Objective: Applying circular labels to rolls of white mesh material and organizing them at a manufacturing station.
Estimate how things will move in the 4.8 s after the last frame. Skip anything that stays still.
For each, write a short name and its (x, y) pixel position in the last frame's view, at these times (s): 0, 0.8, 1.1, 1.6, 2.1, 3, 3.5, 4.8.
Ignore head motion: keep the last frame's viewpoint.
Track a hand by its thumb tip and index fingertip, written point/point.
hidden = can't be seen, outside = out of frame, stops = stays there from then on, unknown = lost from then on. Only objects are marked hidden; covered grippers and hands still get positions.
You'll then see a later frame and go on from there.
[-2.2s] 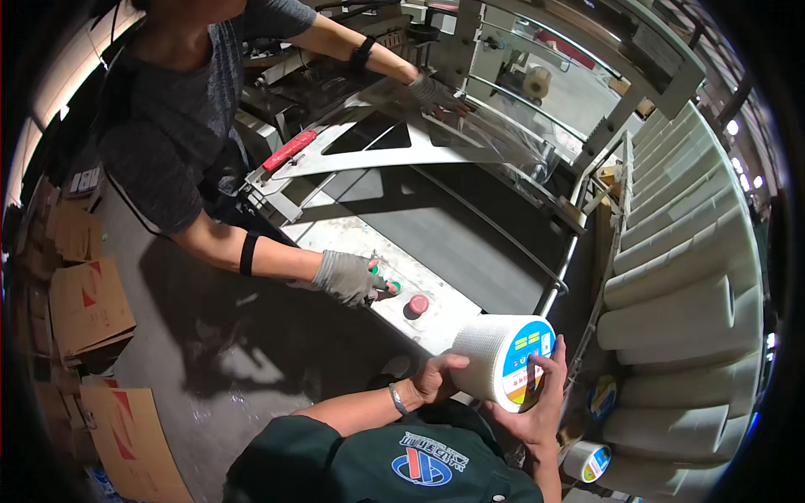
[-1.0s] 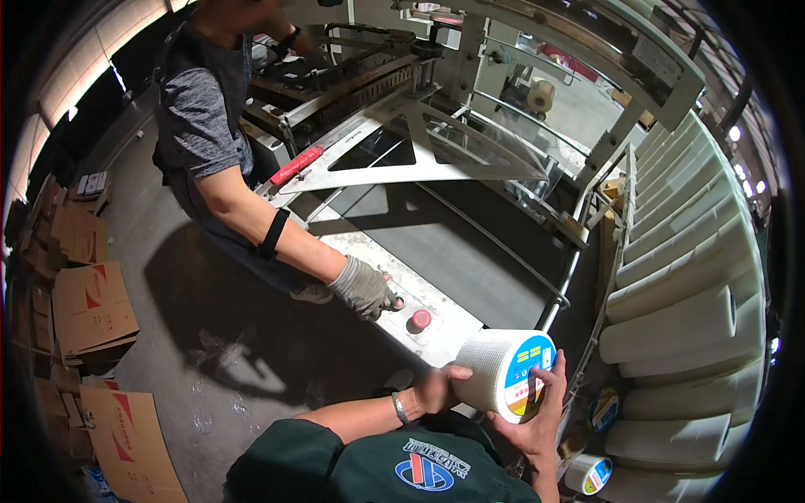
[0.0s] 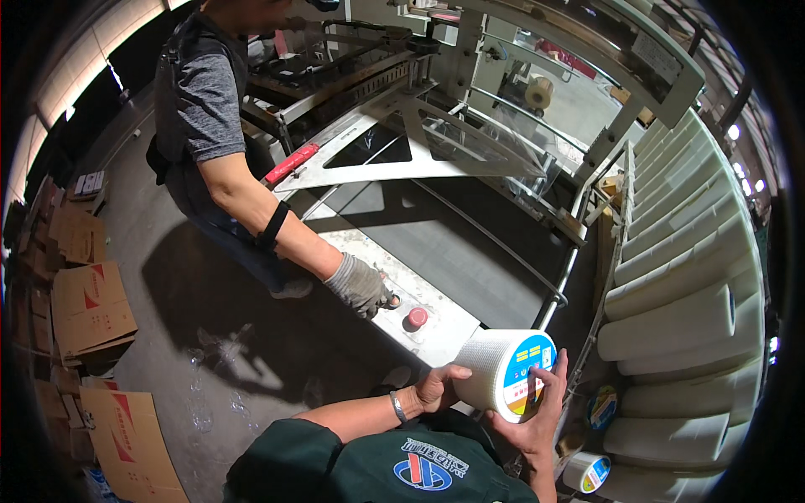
labeled white mesh roll: (506, 373) (524, 308) (544, 316) (543, 299) (564, 245) (597, 259) (601, 264) (609, 269)
left hand: (463, 373)/(487, 358) (480, 313)/(497, 309) (503, 317)/(505, 296) (501, 299)/(504, 277) (449, 279)/(453, 259) (445, 287)/(461, 285) (451, 290)/(468, 289) (468, 294)/(485, 291)
right hand: (486, 414)/(534, 373) (516, 339)/(547, 293) (534, 346)/(564, 305) (529, 328)/(563, 285) (558, 269)/(584, 243) (602, 268)/(625, 256) (606, 273)/(628, 261) (612, 280)/(636, 264)

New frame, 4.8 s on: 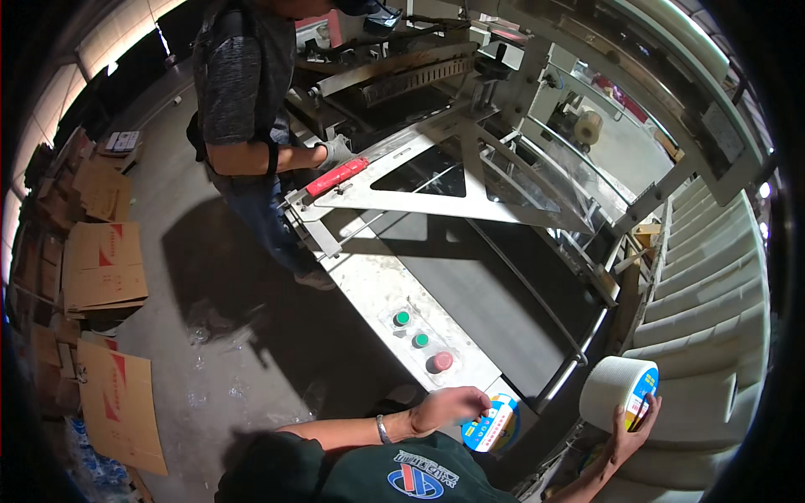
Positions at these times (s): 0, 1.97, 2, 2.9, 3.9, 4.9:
labeled white mesh roll: (620, 395) (617, 435) (616, 436) (618, 417) (576, 243) (625, 384)
left hand: (465, 413)/(484, 409) (479, 441)/(498, 437) (479, 441)/(498, 436) (476, 444)/(495, 439) (445, 389)/(464, 385) outside
right hand: (619, 409)/(649, 395) (608, 447)/(643, 432) (605, 447)/(641, 432) (611, 432)/(644, 416) (556, 244)/(570, 241) outside

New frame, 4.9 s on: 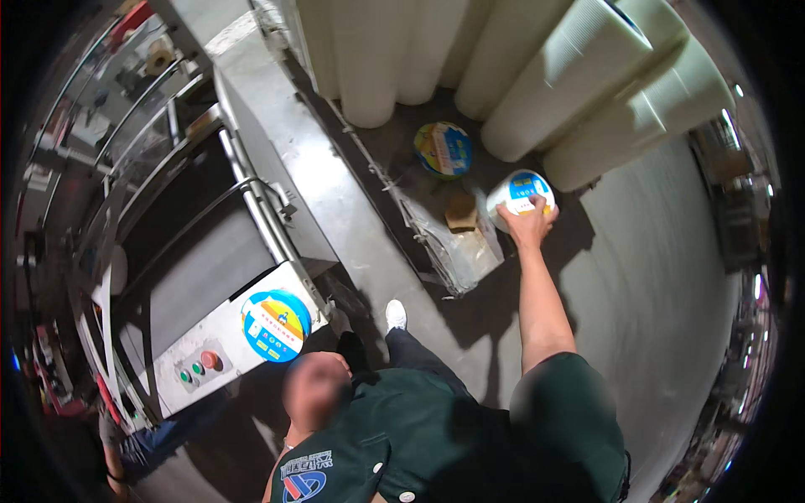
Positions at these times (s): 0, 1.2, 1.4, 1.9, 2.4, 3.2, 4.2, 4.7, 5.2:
labeled white mesh roll: (522, 201) (131, 195) (129, 204) (107, 226) (91, 248) (76, 272) hidden hidden hidden
white mesh roll: hidden hidden hidden hidden hidden outside (286, 392) (228, 438) (217, 442)
round blue and yellow label: (275, 326) (275, 326) (275, 326) (275, 326) (275, 326) (275, 326) (275, 326) (275, 325) (263, 338)
left hand: (319, 390)/(333, 364) (194, 409)/(195, 389) (186, 405)/(187, 384) (183, 409)/(185, 386) (183, 420)/(186, 398) (190, 408)/(197, 384) (272, 349)/(302, 334) (232, 459)/(234, 449) (224, 451)/(227, 442)
right hand: (502, 209)/(534, 195) (148, 201)/(146, 162) (148, 218)/(145, 170) (128, 248)/(124, 196) (122, 243)/(101, 198) (174, 201)/(158, 141) (388, 378)/(353, 381) (290, 358)/(264, 346) (279, 364)/(257, 365)

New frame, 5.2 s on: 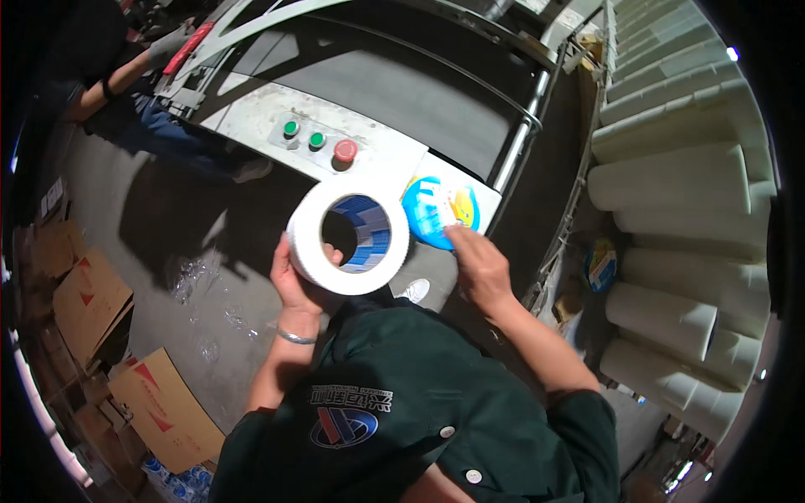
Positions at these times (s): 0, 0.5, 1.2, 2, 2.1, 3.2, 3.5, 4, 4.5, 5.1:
white mesh roll: (348, 234) (353, 198) (479, 5) (523, 32) (523, 32) hidden hidden hidden hidden hidden
round blue and yellow label: (438, 211) (384, 206) (502, 21) hidden hidden hidden hidden hidden hidden hidden
white mesh roll: (722, 186) (722, 186) (722, 186) hidden hidden (756, 180) (587, 193) (463, 194) (438, 161) (405, 131)
round blue and yellow label: (601, 265) (601, 265) (601, 265) (608, 266) (607, 271) (546, 232) (603, 230) (476, 191) (437, 141) (404, 119)
left hand: (277, 235)/(302, 235) (302, 202)/(340, 182) (291, 101)/(317, 93) (453, 181)/(465, 173) (467, 192)/(477, 184) (545, 226)/(549, 202) (590, 227)/(612, 181) (450, 175)/(414, 90) (404, 117)/(395, 107) (396, 120)/(400, 97)
right hand: (457, 250)/(448, 229) (394, 271)/(375, 219) (476, 26)/(499, 13) (599, 269)/(608, 266) (599, 274)/(604, 271) (764, 185)/(770, 197) (679, 204)/(649, 176) (526, 158)/(486, 155) (479, 153)/(444, 147) (389, 202)/(433, 76)

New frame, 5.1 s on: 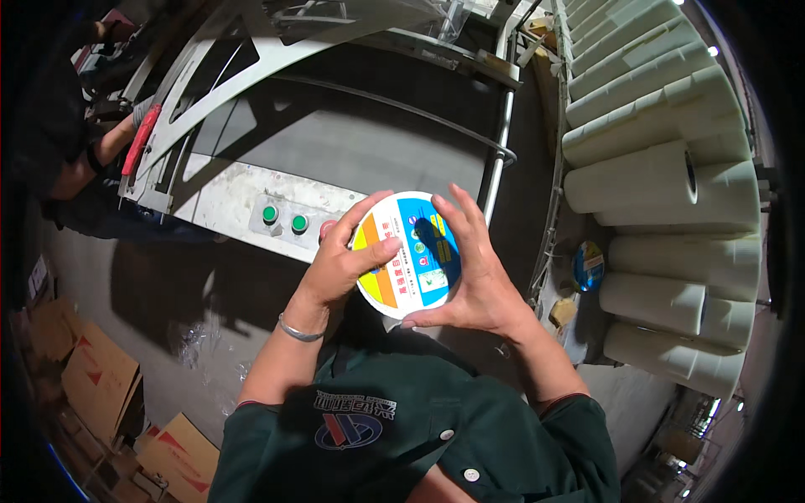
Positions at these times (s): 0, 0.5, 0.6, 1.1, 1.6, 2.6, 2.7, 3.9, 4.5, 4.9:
white mesh roll: (405, 254) (410, 157) (418, 110) (453, 57) (460, 43) hidden hidden hidden hidden hidden
round blue and yellow label: (406, 254) (414, 152) (427, 104) (462, 40) (460, 30) hidden hidden hidden hidden hidden
white mesh roll: (673, 175) (673, 175) (673, 175) (673, 175) (673, 175) (375, 349) (385, 344) (330, 358) (370, 345) (387, 320)
round blue and yellow label: (434, 269) (434, 269) (434, 269) (434, 269) (434, 269) (434, 269) (434, 269) (432, 275) (433, 304) (410, 317)
left hand: (396, 248)/(389, 203) (391, 172)/(378, 135) (401, 148)/(380, 111) (379, 181)/(367, 143) (433, 247)/(430, 221) (350, 346)/(362, 325) (338, 359)/(351, 337) (286, 385)/(296, 350) (326, 367)/(338, 333) (331, 326)/(361, 283)
right hand: (405, 330)/(429, 203) (407, 221)/(423, 127) (417, 169)/(442, 89) (424, 63)/(472, 47) (659, 113)/(689, 122) (552, 314)/(564, 309) (554, 312)/(567, 309) (437, 315)/(426, 300) (446, 343)/(436, 332) (401, 373)/(402, 326)

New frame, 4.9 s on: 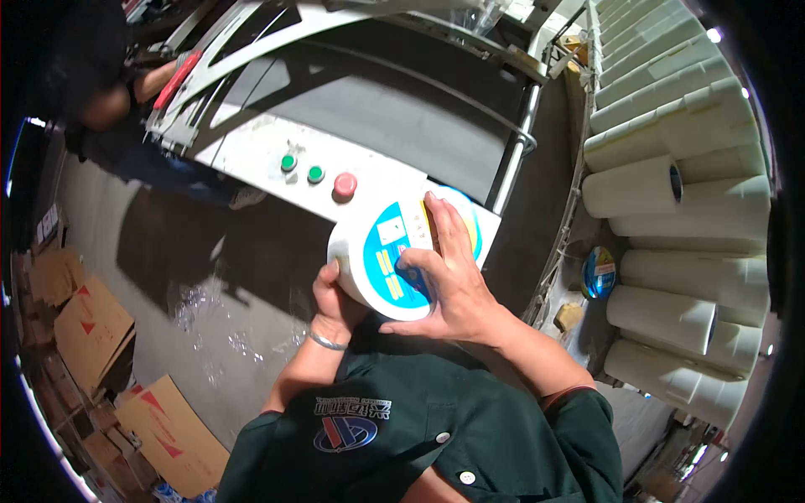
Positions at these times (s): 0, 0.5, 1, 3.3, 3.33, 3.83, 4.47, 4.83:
white mesh roll: (384, 260) (477, 44) (450, 20) hidden hidden hidden hidden hidden
round blue and yellow label: (407, 255) (484, 29) (450, 11) hidden hidden hidden hidden hidden
white mesh roll: (662, 184) (662, 184) (662, 184) (371, 259) (373, 257) (391, 248) (487, 80) (460, 72)
round blue and yellow label: hidden (446, 228) (446, 228) (438, 244) (424, 248) (406, 235) (487, 37) (478, 34)
left hand: (324, 257)/(363, 227) (344, 157)/(325, 126) (375, 157)/(373, 137) (297, 286)/(335, 273) (301, 285)/(338, 269) (319, 214)/(368, 207) (366, 138)/(339, 97) (384, 154)/(376, 125)
right hand: (390, 317)/(397, 256) (452, 45)/(484, 31) (531, 42)/(558, 38) (445, 291)/(438, 271) (439, 294)/(430, 273) (395, 300)/(399, 240) (450, 41)/(478, 27) (456, 34)/(492, 19)

